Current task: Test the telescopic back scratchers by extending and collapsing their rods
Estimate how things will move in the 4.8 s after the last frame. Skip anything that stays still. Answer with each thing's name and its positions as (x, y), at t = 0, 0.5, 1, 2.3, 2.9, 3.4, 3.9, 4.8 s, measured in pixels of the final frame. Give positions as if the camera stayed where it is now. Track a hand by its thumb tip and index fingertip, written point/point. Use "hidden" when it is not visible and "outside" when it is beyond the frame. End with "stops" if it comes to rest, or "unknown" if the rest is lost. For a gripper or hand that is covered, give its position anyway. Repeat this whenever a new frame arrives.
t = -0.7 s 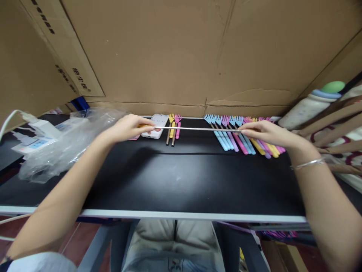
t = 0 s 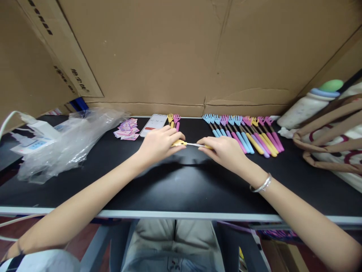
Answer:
yellow telescopic back scratcher: (193, 144) (194, 146) (194, 141) (205, 132) (207, 131) stops
left hand: (186, 146)/(181, 140) (185, 149)/(181, 145) (184, 141)/(181, 135) (177, 154)/(180, 150) (175, 153)/(180, 151) (175, 155)/(181, 152) (176, 154)/(180, 151) (178, 149)/(181, 133)
right hand: (200, 148)/(199, 146) (201, 150)/(200, 150) (205, 147)/(204, 141) (207, 144)/(206, 135) (213, 147)/(208, 138) (215, 138)/(210, 139) (202, 158)/(200, 158) (199, 151)/(194, 152)

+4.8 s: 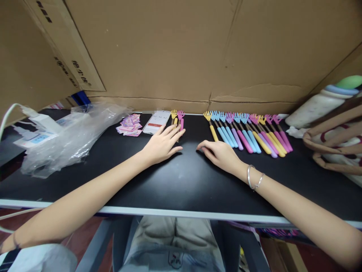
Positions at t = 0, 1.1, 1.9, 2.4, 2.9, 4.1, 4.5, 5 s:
pink back scratcher with metal rod: (179, 123) (189, 149) (192, 165) (194, 167) (192, 162) (177, 130) (178, 133) (179, 133)
pink handle grip: (182, 125) (198, 155) (209, 149) (220, 136) (215, 134) (218, 134) (217, 134) (216, 135)
left hand: (182, 147)/(185, 131) (190, 159)/(194, 157) (196, 170)/(197, 168) (191, 165)/(193, 159) (194, 164)/(194, 155) (175, 130)/(177, 129) stops
right hand: (204, 149)/(198, 150) (203, 147)/(200, 148) (206, 150)/(207, 150) (217, 137)/(221, 132) (215, 137)/(212, 130) (219, 134)/(214, 132) (218, 135)/(212, 133) (217, 137)/(212, 135)

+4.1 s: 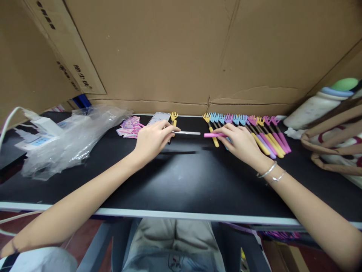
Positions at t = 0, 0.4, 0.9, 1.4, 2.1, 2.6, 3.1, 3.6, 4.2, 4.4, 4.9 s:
pink back scratcher with metal rod: (176, 132) (177, 135) (178, 135) (178, 134) (179, 136) (180, 137) (182, 138) (182, 137) (183, 135) (181, 131) (182, 131)
pink handle grip: (217, 135) (215, 135) (214, 137) (213, 138) (215, 138) (216, 139) (217, 143) (218, 143) (222, 139) (226, 136) (226, 137)
left hand: (174, 132)/(177, 131) (175, 136)/(179, 134) (175, 134)/(178, 133) (175, 134)/(177, 132) (176, 136)/(179, 135) (177, 136)/(180, 135) (177, 137)/(180, 136) (178, 138)/(180, 132) (172, 130)/(174, 126) (162, 118)/(163, 113) (158, 113)/(166, 120)
right hand: (218, 136)/(213, 134) (216, 136)/(211, 135) (216, 138)/(210, 137) (215, 140)/(211, 138) (215, 139)/(211, 137) (216, 138)/(209, 138) (217, 140)/(211, 138) (214, 145)/(212, 140) (218, 141)/(218, 140) (220, 138)/(222, 138) (220, 138)/(221, 138)

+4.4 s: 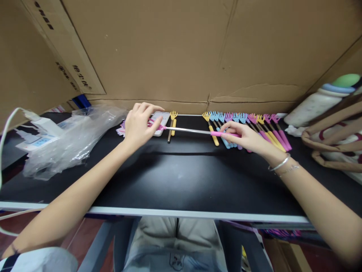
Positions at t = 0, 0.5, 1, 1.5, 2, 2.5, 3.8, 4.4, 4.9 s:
pink handle grip: (226, 134) (226, 135) (226, 136) (225, 126) (222, 127) (222, 130) (233, 128) (229, 127) (228, 128)
left hand: (161, 117)/(162, 112) (157, 112)/(166, 119) (156, 117)/(162, 121) (153, 118)/(155, 117) (150, 112)/(152, 114) (145, 108)/(149, 114) (156, 115)/(157, 117) (157, 113)/(157, 114) (156, 113)/(155, 114)
right hand: (220, 136)/(222, 136) (220, 136)/(221, 136) (223, 129)/(224, 132) (234, 123)/(233, 118) (232, 121)/(225, 118) (230, 123)/(226, 123) (235, 123)/(239, 120) (230, 127)/(232, 122) (230, 124)/(233, 126)

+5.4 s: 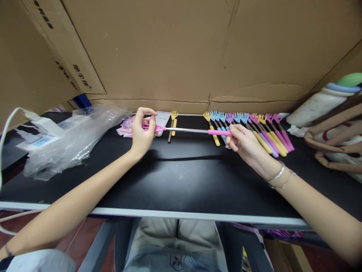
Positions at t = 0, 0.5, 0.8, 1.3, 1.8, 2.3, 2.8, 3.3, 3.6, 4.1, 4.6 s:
pink back scratcher with metal rod: (180, 129) (179, 129) (179, 130) (179, 129) (182, 130) (182, 133) (182, 127) (181, 136) (181, 135) (182, 139) (181, 142)
pink handle grip: (225, 133) (225, 133) (224, 134) (224, 133) (225, 132) (224, 136) (225, 131) (219, 135) (218, 135) (216, 141) (216, 146)
left hand: (159, 115)/(155, 116) (158, 116)/(155, 116) (157, 116)/(155, 116) (159, 119)/(156, 118) (158, 120)/(157, 121) (160, 121)/(157, 125) (157, 118)/(161, 117) (179, 137)/(180, 132) (178, 135)/(179, 132) (179, 139)/(182, 136) (180, 143)/(184, 139)
right hand: (230, 126)/(229, 130) (228, 127)/(231, 132) (225, 129)/(230, 133) (224, 132)/(228, 130) (226, 129)/(229, 131) (226, 129)/(229, 133) (227, 124)/(232, 129) (224, 128)/(225, 131) (220, 133)/(221, 135) (214, 143)/(213, 140) (214, 145)/(212, 150)

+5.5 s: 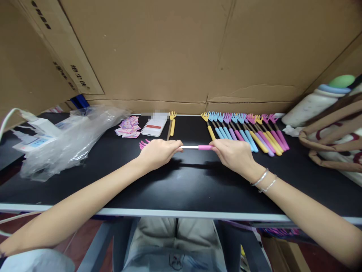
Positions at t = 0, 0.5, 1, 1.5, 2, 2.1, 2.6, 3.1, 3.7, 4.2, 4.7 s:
right hand: (212, 146)/(213, 148) (208, 147)/(209, 158) (209, 142)/(212, 152) (204, 150)/(209, 147) (202, 152)/(206, 150) (202, 153)/(206, 150) (202, 154)/(205, 151) stops

